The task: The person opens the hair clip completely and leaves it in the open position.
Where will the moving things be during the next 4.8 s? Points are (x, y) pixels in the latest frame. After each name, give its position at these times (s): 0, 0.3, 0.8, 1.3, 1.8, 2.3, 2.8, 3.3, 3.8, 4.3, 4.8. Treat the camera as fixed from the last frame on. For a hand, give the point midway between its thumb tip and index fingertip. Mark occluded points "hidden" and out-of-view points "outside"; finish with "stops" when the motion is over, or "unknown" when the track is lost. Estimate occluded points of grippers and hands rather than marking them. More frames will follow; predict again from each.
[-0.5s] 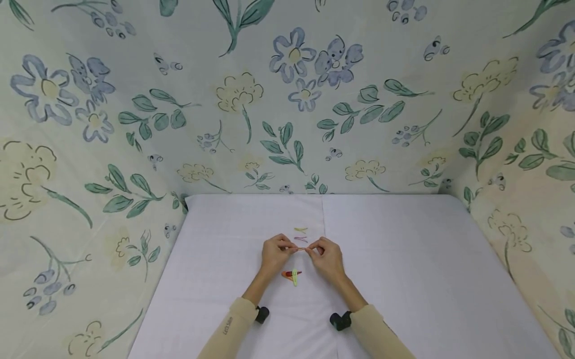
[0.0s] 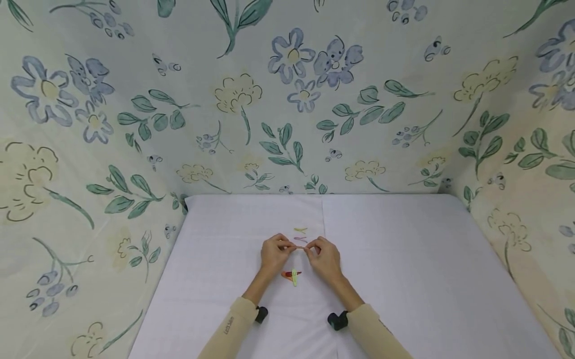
left hand: (300, 247) (299, 247) (298, 247) (297, 248) (298, 247) (297, 247) (290, 259) (291, 271) (296, 277) stops
right hand: (310, 250) (309, 249) (308, 248) (308, 250) (309, 249) (309, 249) (312, 256) (310, 270) (303, 278) (300, 284) (305, 285)

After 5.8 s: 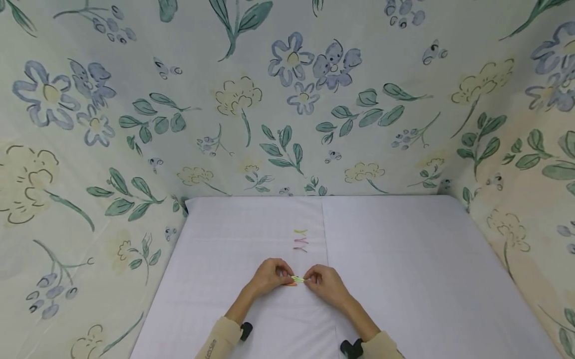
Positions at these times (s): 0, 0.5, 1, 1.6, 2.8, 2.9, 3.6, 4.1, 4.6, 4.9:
light green snap hair clip: (298, 279) (299, 278) (298, 278) (298, 279) (300, 272) (300, 271) (299, 265) (299, 262) stops
left hand: (297, 280) (297, 278) (298, 281) (298, 281) (299, 273) (299, 271) (299, 264) stops
right hand: (310, 283) (309, 281) (307, 280) (307, 281) (310, 274) (309, 273) (309, 267) (310, 263) stops

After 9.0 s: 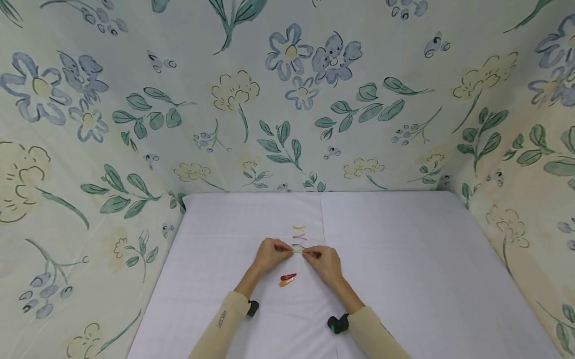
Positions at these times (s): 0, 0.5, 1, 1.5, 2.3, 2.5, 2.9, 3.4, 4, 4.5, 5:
left hand: (296, 253) (296, 253) (290, 255) (286, 269) (287, 281) (287, 281) (289, 282) (291, 282) stops
right hand: (308, 254) (308, 254) (309, 255) (307, 272) (298, 282) stops

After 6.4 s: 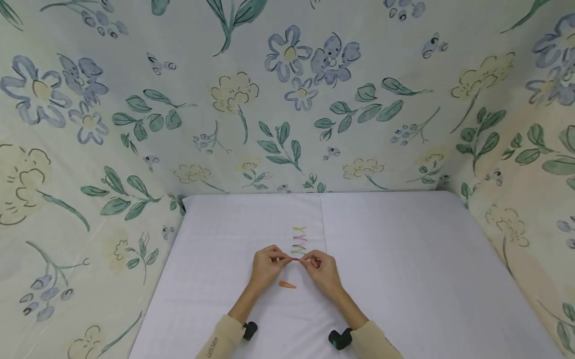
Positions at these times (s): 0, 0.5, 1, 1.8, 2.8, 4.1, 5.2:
left hand: (295, 260) (295, 261) (295, 259) (295, 259) (291, 257) (287, 288) (290, 287)
right hand: (305, 262) (304, 263) (305, 261) (306, 259) (307, 259) (298, 285) (299, 285)

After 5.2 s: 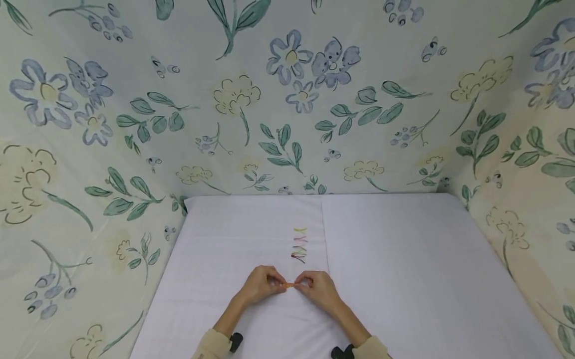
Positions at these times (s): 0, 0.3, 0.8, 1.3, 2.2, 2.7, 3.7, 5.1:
orange snap hair clip: (290, 285) (290, 285) (290, 281) (291, 276) (293, 274) (294, 271) (291, 274) (296, 271)
left hand: (290, 288) (291, 286) (289, 282) (291, 279) (291, 276) (292, 271) (290, 272) (295, 273)
right hand: (299, 286) (299, 286) (300, 285) (300, 278) (303, 276) (303, 273) (299, 278) (305, 276)

